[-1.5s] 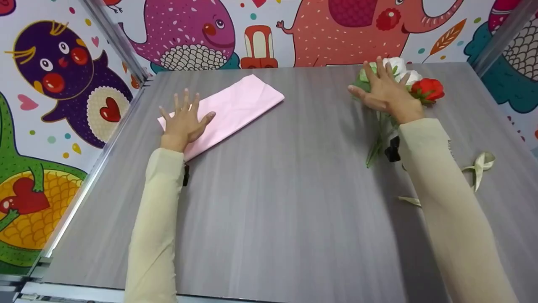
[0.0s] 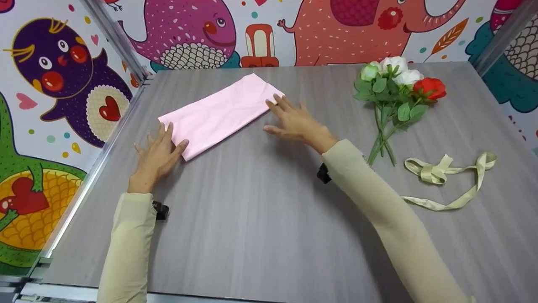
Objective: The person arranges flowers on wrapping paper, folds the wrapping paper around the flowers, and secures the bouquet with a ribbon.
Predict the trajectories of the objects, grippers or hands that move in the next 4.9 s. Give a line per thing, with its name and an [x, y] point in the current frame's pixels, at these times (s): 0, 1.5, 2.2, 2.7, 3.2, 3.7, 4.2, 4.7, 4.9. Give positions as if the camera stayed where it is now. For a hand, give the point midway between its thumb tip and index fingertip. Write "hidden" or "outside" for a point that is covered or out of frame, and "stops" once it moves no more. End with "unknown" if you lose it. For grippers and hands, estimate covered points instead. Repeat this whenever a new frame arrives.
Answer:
pink wrapping paper: [222, 115] [233, 113] [248, 109] [249, 128] [261, 134] [269, 133] [284, 130] [291, 132] [292, 133]
left hand: [180, 135] [188, 135] [205, 138] [220, 162] [228, 168] [243, 169] [267, 156] stops
right hand: [265, 119] [249, 135] [285, 74] [292, 109] [302, 142] [308, 157] [309, 164] [310, 152] [315, 149]

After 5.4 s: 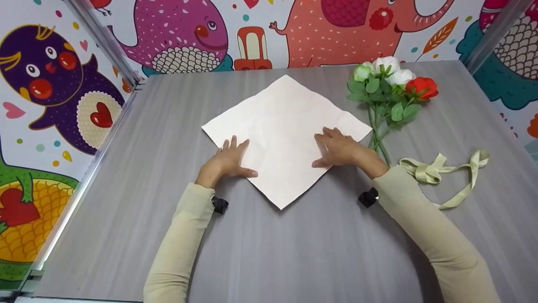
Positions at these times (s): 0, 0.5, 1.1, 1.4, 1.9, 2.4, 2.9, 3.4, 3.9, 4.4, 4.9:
pale green rose: [368, 103] [368, 103] [368, 103] [368, 103] [368, 103] [357, 99] [341, 89] [305, 85] [284, 94] [272, 97] [266, 99]
right hand: [314, 152] [340, 133] [375, 131] [376, 138] [375, 138] [366, 130] [342, 120] [309, 118] [285, 122] [274, 125] [269, 128]

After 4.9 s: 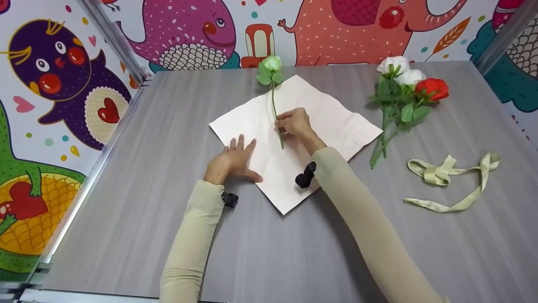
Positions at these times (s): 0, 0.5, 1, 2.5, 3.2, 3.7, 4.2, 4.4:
right hand: [275, 126] [272, 131] [278, 128] [399, 111] [397, 133] [390, 138] [399, 131] [403, 124]

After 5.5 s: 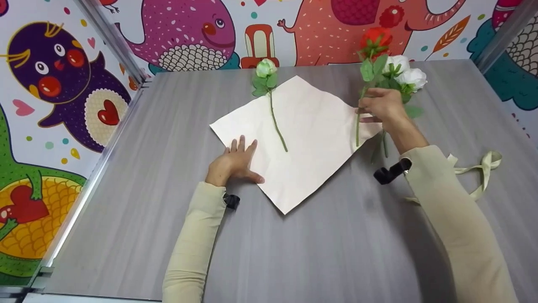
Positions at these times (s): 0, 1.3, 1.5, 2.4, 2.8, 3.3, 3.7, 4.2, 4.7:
red rose: [367, 82] [303, 89] [295, 89] [287, 100] stops
right hand: [361, 100] [303, 109] [295, 108] [286, 118] [285, 121] [288, 117] [303, 99] [344, 92] [386, 100]

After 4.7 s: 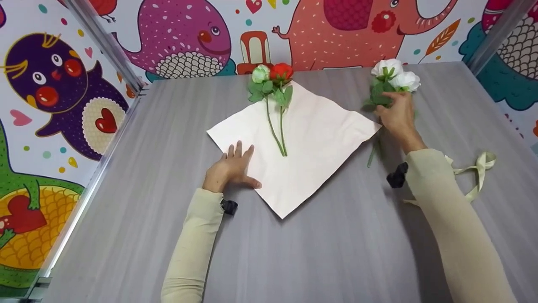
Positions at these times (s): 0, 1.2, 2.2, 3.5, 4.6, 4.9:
white rose: [395, 104] [393, 108] [392, 111] [381, 84] [326, 87] [317, 94]
right hand: [380, 104] [380, 131] [392, 123] [376, 99] [326, 100] [315, 104]

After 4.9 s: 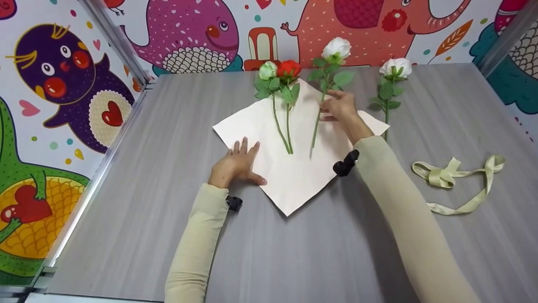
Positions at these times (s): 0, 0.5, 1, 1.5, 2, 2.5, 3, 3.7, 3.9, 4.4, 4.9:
white rose: [324, 92] [308, 103] [306, 103] stops
right hand: [322, 102] [310, 111] [309, 112] [298, 124] [298, 128] [302, 121] [332, 104] [375, 104] [382, 110] [385, 123] [389, 127]

